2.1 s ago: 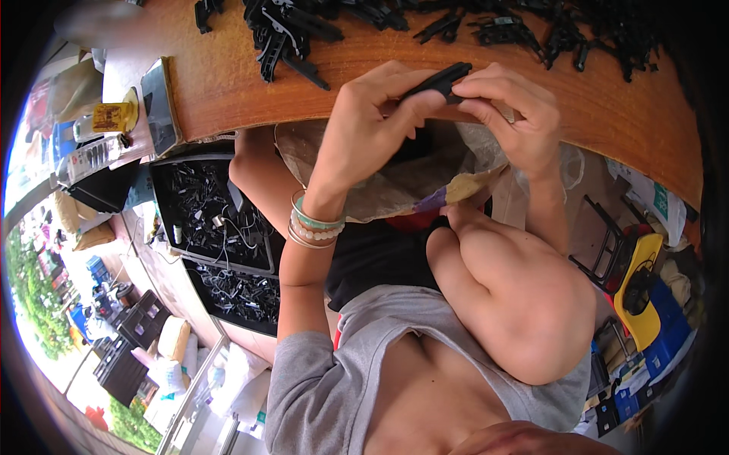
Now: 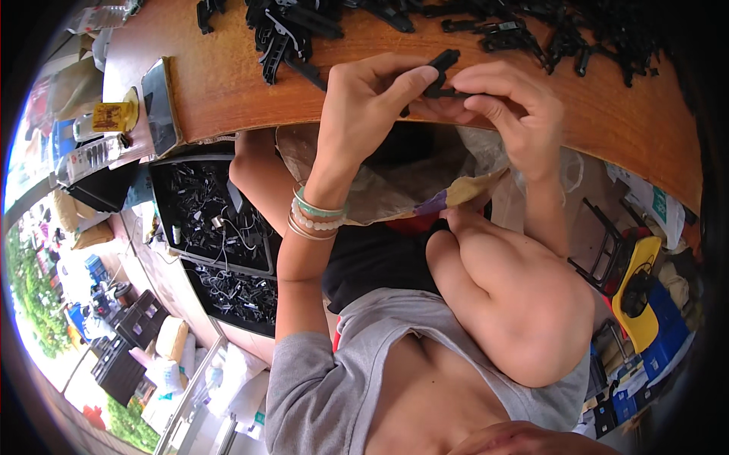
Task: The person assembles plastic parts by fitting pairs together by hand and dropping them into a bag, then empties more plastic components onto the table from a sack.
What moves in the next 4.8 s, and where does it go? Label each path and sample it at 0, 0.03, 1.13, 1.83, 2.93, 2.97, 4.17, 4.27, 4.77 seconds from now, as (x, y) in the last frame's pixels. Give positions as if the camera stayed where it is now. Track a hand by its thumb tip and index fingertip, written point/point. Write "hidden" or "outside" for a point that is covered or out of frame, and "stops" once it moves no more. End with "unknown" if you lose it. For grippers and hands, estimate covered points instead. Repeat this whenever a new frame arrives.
black plastic clip body: hidden hidden hidden hidden (456, 93) (457, 96) (413, 82) (416, 77) (436, 80)
small black plastic insert: hidden hidden hidden (452, 57) (484, 109) (486, 112) (480, 56) (479, 55) (513, 72)
left hand: (423, 69)/(423, 62) (428, 72)/(427, 64) (396, 62)/(392, 46) (366, 3)/outside (445, 112)/(446, 76) (444, 112)/(446, 77) (396, 88)/(402, 73) (402, 84)/(404, 72) (432, 66)/(440, 58)
right hand: (471, 94)/(458, 81) (471, 93)/(459, 82) (476, 76)/(475, 58) (455, 67)/(455, 52) (473, 92)/(483, 67) (475, 88)/(485, 61) (492, 63)/(493, 56) (493, 61)/(492, 54) (575, 44)/(570, 26)

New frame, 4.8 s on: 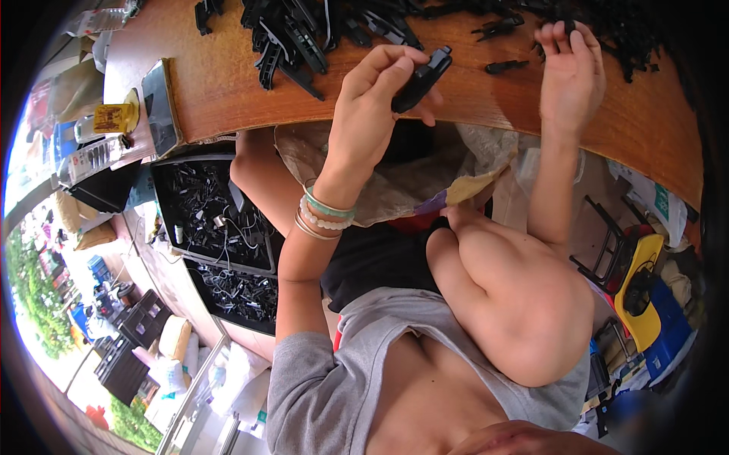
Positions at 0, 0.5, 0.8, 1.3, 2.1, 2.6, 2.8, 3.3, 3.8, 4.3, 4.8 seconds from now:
black plastic clip body: (420, 80) (443, 97) (446, 117) hidden hidden hidden hidden hidden hidden hidden hidden
small black plastic insert: (505, 66) (505, 66) (505, 66) (493, 67) (463, 114) (473, 127) (473, 127) (483, 125) hidden hidden hidden
small black plastic insert: (568, 30) (473, 105) (470, 118) hidden hidden hidden hidden hidden hidden hidden hidden
black plastic clip body: (392, 30) (392, 30) (392, 30) (392, 30) (444, 98) (456, 111) (454, 112) (454, 124) hidden hidden hidden
black plastic clip body: hidden hidden hidden hidden (406, 28) (406, 28) (406, 28) (406, 28) (406, 28) (413, 58) (419, 76)
small black plastic insert: (498, 26) (498, 26) (498, 26) (498, 26) (498, 26) (498, 26) (498, 26) (498, 26) (498, 26) (495, 53) (491, 80)
small black plastic insert: hidden hidden hidden hidden hidden hidden hidden hidden hidden (479, 47) (475, 62)
left hand: (416, 66)/(424, 57) (445, 129)/(438, 90) (432, 136)/(441, 99) (379, 55)/(382, 39) (445, 86)/(450, 77) (454, 134)/(456, 92) (453, 136)/(447, 100) (457, 141)/(456, 108) (411, 61)/(406, 42) (414, 68)/(402, 53) (409, 62)/(406, 81)
right hand: (562, 34)/(556, 16) (460, 107)/(464, 87) (451, 121)/(453, 95) (493, 75)/(496, 56) (482, 115)/(467, 98) (473, 120)/(478, 105) (470, 126)/(478, 106) (467, 123)/(474, 94) (451, 112)/(450, 91) (486, 45)/(487, 33) (487, 87)/(485, 62)

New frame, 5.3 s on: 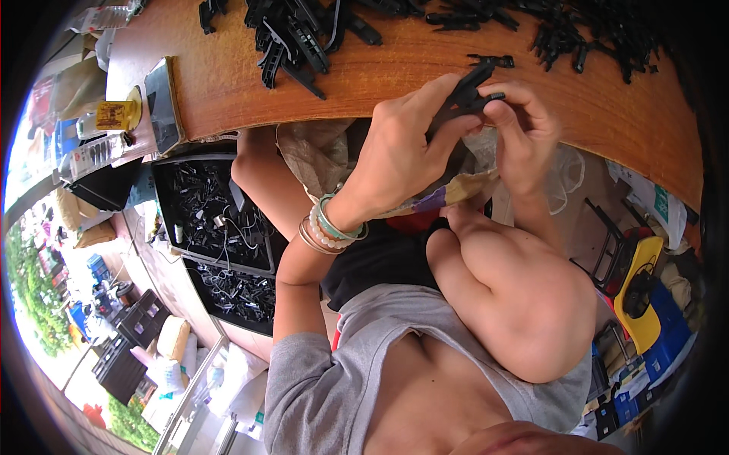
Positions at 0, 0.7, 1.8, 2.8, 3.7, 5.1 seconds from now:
black plastic clip body: (460, 96) (456, 113) hidden hidden hidden hidden
small black plastic insert: (487, 100) (482, 122) hidden hidden hidden hidden
small black plastic insert: (491, 60) (491, 60) (501, 52) (485, 103) hidden hidden
black plastic clip body: (361, 28) (361, 28) hidden (459, 92) hidden hidden
black plastic clip body: hidden hidden hidden (421, 30) (421, 30) (449, 89)
left hand: (468, 127)/(462, 85) (460, 137)/(456, 102) (403, 28)/(408, 18) (463, 119)/(461, 80) (441, 127)/(433, 96) (440, 89)/(452, 88)
right hand: (482, 107)/(480, 90) (465, 130)/(472, 88) (492, 59)/(497, 45) (478, 106)/(478, 90) (502, 47)/(504, 33) (474, 106)/(471, 86)

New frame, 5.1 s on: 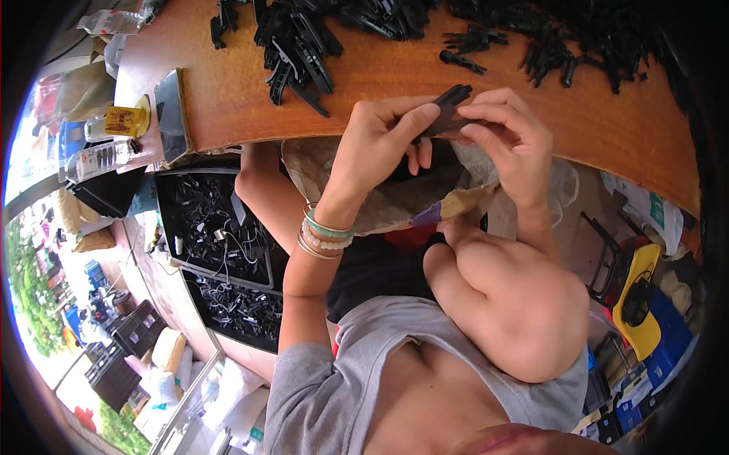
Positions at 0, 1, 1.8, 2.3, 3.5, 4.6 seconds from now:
black plastic clip body: (444, 108) (440, 151) hidden hidden hidden hidden
black plastic clip body: hidden hidden (369, 99) (427, 122) (432, 146) hidden
small black plastic insert: (462, 61) (462, 61) (449, 100) (446, 133) (459, 143) hidden
left hand: (435, 108)/(447, 107) (441, 171)/(439, 137) (373, 118)/(359, 96) (431, 137)/(436, 115) (432, 158)/(435, 130) (354, 73)/(349, 37)
right hand: (467, 124)/(464, 105) (452, 155)/(455, 128) (469, 100)/(469, 83) (451, 136)/(447, 124) (450, 150)/(446, 127) (464, 40)/(466, 27)

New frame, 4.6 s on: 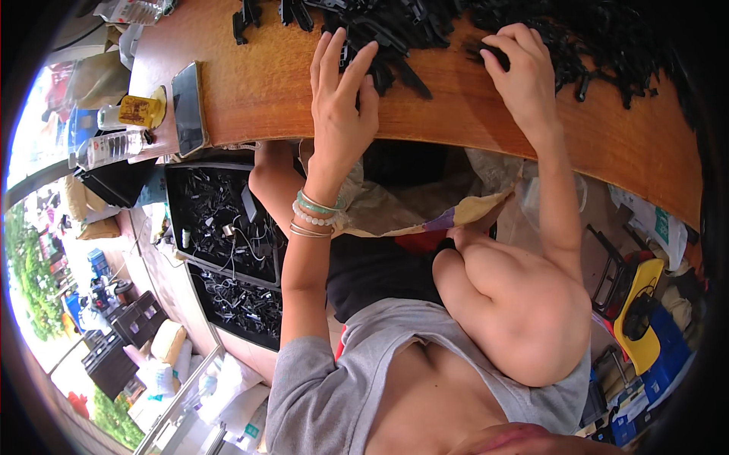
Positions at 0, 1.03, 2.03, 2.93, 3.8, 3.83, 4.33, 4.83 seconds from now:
black plastic clip body: hidden (413, 74) (413, 74) (453, 104) (469, 144) (468, 143) hidden hidden
small black plastic insert: hidden (491, 62) (491, 62) (492, 123) (493, 144) (493, 142) hidden hidden
left hand: (377, 77)/(375, 41) (458, 143)/(460, 111) (432, 157)/(430, 131) (440, 98)/(450, 95) (463, 160)/(468, 128) (463, 160)/(468, 128) (387, 101)/(366, 87) (367, 102)/(350, 100)
right hand: (485, 51)/(487, 39) (478, 140)/(480, 124) (469, 161)/(466, 142) (484, 134)/(481, 105) (478, 148)/(481, 125) (478, 148)/(481, 125) (500, 75)/(503, 64) (492, 70)/(499, 58)

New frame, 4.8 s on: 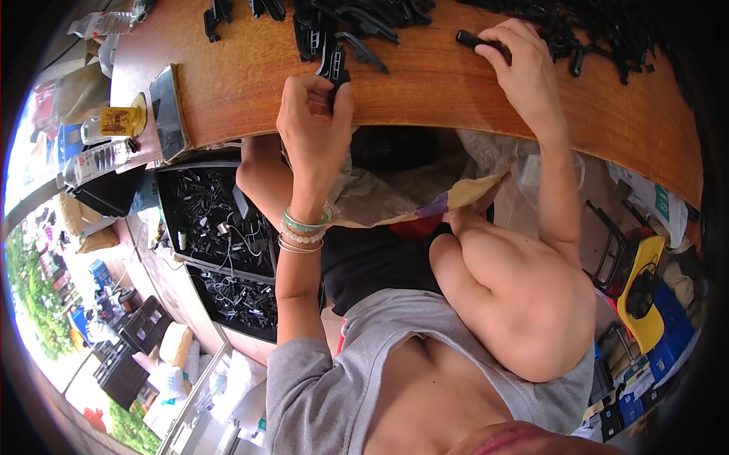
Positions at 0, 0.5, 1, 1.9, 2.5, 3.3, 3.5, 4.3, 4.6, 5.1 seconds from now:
black plastic clip body: (338, 86) (401, 86) (419, 98) (444, 134) hidden hidden hidden hidden hidden hidden
small black plastic insert: (481, 43) (480, 65) (441, 118) (472, 128) hidden hidden hidden hidden hidden hidden
black plastic clip body: (362, 50) (362, 50) (362, 50) (362, 50) (379, 66) (449, 113) (456, 120) hidden hidden hidden
small black plastic insert: hidden (484, 27) (484, 27) (484, 27) (468, 43) (478, 123) (486, 115) hidden hidden hidden
heap of black clip bodies: hidden hidden hidden hidden hidden hidden hidden (358, 0) (387, 14) (389, 39)
heap of small black inserts: hidden hidden hidden hidden hidden hidden hidden outside (497, 8) (481, 34)
left hand: (344, 88)/(327, 88) (393, 88)/(400, 81) (402, 97)/(417, 90) (443, 149)/(441, 121) (353, 73)/(361, 59) (449, 133)/(448, 100) (451, 138)/(451, 103) (368, 1)/outside (397, 1)/outside outside
right hand: (478, 45)/(484, 33) (491, 58)/(497, 52) (460, 117)/(452, 101) (463, 131)/(458, 111) (471, 45)/(470, 39) (470, 109)/(479, 83) (464, 123)/(473, 91) outside outside (498, 3)/outside

